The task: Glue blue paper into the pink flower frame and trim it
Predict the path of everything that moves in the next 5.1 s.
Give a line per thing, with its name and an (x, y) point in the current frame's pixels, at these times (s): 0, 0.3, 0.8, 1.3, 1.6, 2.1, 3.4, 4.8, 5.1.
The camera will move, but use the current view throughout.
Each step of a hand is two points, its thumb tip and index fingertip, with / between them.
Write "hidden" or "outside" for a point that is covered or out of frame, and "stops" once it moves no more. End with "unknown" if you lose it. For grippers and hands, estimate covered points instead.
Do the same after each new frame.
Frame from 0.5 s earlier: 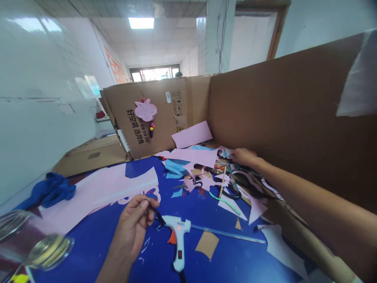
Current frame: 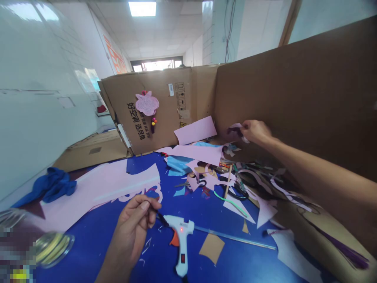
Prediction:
pink paper sheet: (200, 153) (200, 153) (200, 153) (197, 155) (192, 147) (195, 139) (197, 135) stops
curved pink paper offcut: hidden (230, 148) (231, 144) (243, 147) hidden hidden hidden hidden hidden
pink paper with cut-out hole: hidden hidden hidden hidden hidden hidden (192, 151) (205, 146) (209, 146)
right hand: (241, 132)/(240, 131) (231, 149)/(230, 145) (236, 142)/(237, 138) (211, 151)/(211, 146) (209, 135)/(210, 134) (211, 127)/(216, 120) (233, 161)/(228, 159) (186, 149)/(189, 147) (179, 159)/(179, 156)

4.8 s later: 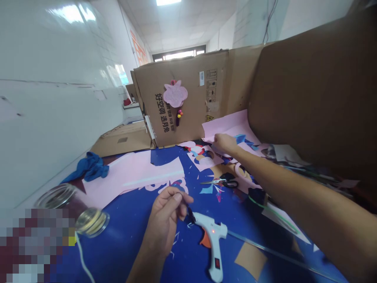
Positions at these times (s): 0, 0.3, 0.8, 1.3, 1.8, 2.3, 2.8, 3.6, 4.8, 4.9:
dark tassel with cord: (191, 215) (190, 216) (190, 217) (190, 218) (189, 213) (194, 221) (194, 220) (198, 215) (222, 240) (224, 239)
red-rimmed ornament: (187, 149) (187, 149) (199, 152) (206, 141) (203, 145) stops
left hand: (184, 193)/(183, 198) (185, 194)/(184, 200) (185, 195)/(184, 200) (183, 194)/(181, 198) (182, 193)/(180, 196) (187, 198)/(184, 197) (186, 198)/(183, 197) (186, 197)/(182, 195) (194, 204)/(192, 204) (196, 204)/(195, 204)
right hand: (212, 144)/(215, 141) (203, 153)/(203, 150) (205, 147)/(206, 148) (209, 128)/(211, 131) (225, 131)/(226, 128) (284, 190)/(273, 172) (304, 164)/(298, 157) (305, 180)/(298, 178) (204, 214)/(203, 217) (207, 214)/(207, 219)

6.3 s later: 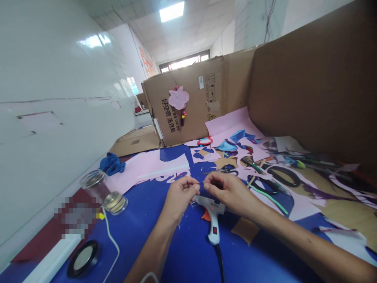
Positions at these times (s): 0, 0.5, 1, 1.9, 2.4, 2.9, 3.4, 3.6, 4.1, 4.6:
dark tassel with cord: hidden hidden (200, 189) (202, 185) (204, 181) (182, 170) (204, 187) (205, 189) hidden hidden
left hand: (202, 186)/(199, 185) (202, 186)/(199, 188) (206, 192)/(207, 180) (208, 190)/(205, 191) (202, 185)/(199, 188) (182, 172)/(180, 172) (203, 186)/(201, 186) (206, 189)/(203, 190) (202, 187)/(202, 188) (195, 180)/(195, 186)
right hand: (205, 185)/(206, 191) (209, 178)/(208, 180) (208, 185)/(203, 186) (208, 180)/(208, 178) (209, 179)/(206, 173) (207, 195)/(201, 186) (201, 195)/(196, 167) (200, 196)/(194, 182) (206, 184)/(205, 188) (209, 178)/(210, 182)

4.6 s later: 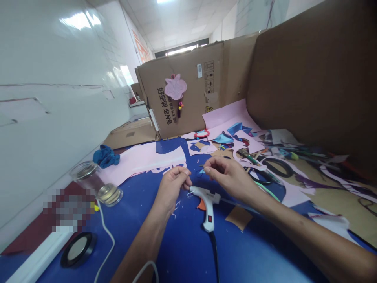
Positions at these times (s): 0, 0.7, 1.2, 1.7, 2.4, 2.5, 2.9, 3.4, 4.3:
left hand: (191, 171)/(191, 176) (195, 174)/(193, 176) (191, 172)/(190, 174) (191, 171)/(190, 175) (200, 177)/(197, 180) (199, 177)/(197, 179) (195, 173)/(193, 176) (194, 172)/(192, 175) (187, 166)/(184, 164)
right hand: (205, 168)/(206, 173) (204, 171)/(204, 174) (203, 177)/(200, 179) (202, 176)/(204, 182) (203, 175)/(202, 181) (203, 175)/(203, 181) (203, 175)/(204, 181) (202, 176)/(201, 181) (202, 173)/(204, 179)

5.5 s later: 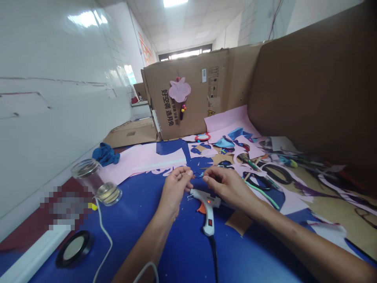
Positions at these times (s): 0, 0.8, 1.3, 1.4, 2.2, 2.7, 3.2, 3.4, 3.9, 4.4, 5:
dark tassel with cord: hidden hidden hidden hidden (192, 190) (191, 192) (204, 198) (204, 195) (204, 187) (212, 198) (212, 194)
small white bead: hidden hidden hidden hidden hidden (239, 161) (210, 168) (196, 171) (196, 171) (194, 171) (193, 174)
left hand: (193, 170)/(192, 171) (196, 174)/(193, 176) (195, 172)/(192, 174) (194, 171)/(191, 173) (194, 171)/(193, 174) (196, 174)/(195, 176) (206, 183)/(204, 184) (200, 176)/(198, 175) (199, 174)/(197, 172) stops
right hand: (205, 178)/(205, 183) (204, 179)/(203, 183) (203, 179)/(201, 183) (210, 170)/(206, 173) (270, 173)/(260, 171) (243, 163)/(242, 163) (206, 183)/(200, 179) (205, 176)/(201, 174) (195, 186)/(200, 176) (201, 176)/(203, 182) (202, 173)/(205, 177)

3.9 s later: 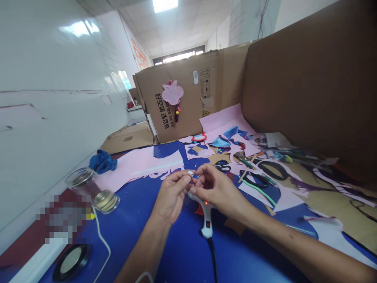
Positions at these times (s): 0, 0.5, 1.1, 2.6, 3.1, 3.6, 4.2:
dark tassel with cord: (199, 189) (207, 200) (208, 196) hidden hidden hidden hidden
small white bead: (190, 174) (189, 174) (188, 177) (179, 184) stops
left hand: (193, 177)/(192, 175) (192, 176)/(190, 174) (192, 178)/(190, 173) (193, 176)/(188, 182) stops
right hand: (191, 189)/(195, 178) (196, 178)/(199, 184) (196, 176)/(200, 179) (201, 179)/(195, 181) (196, 181)/(194, 183) (196, 183)/(195, 187) (195, 182)/(194, 187)

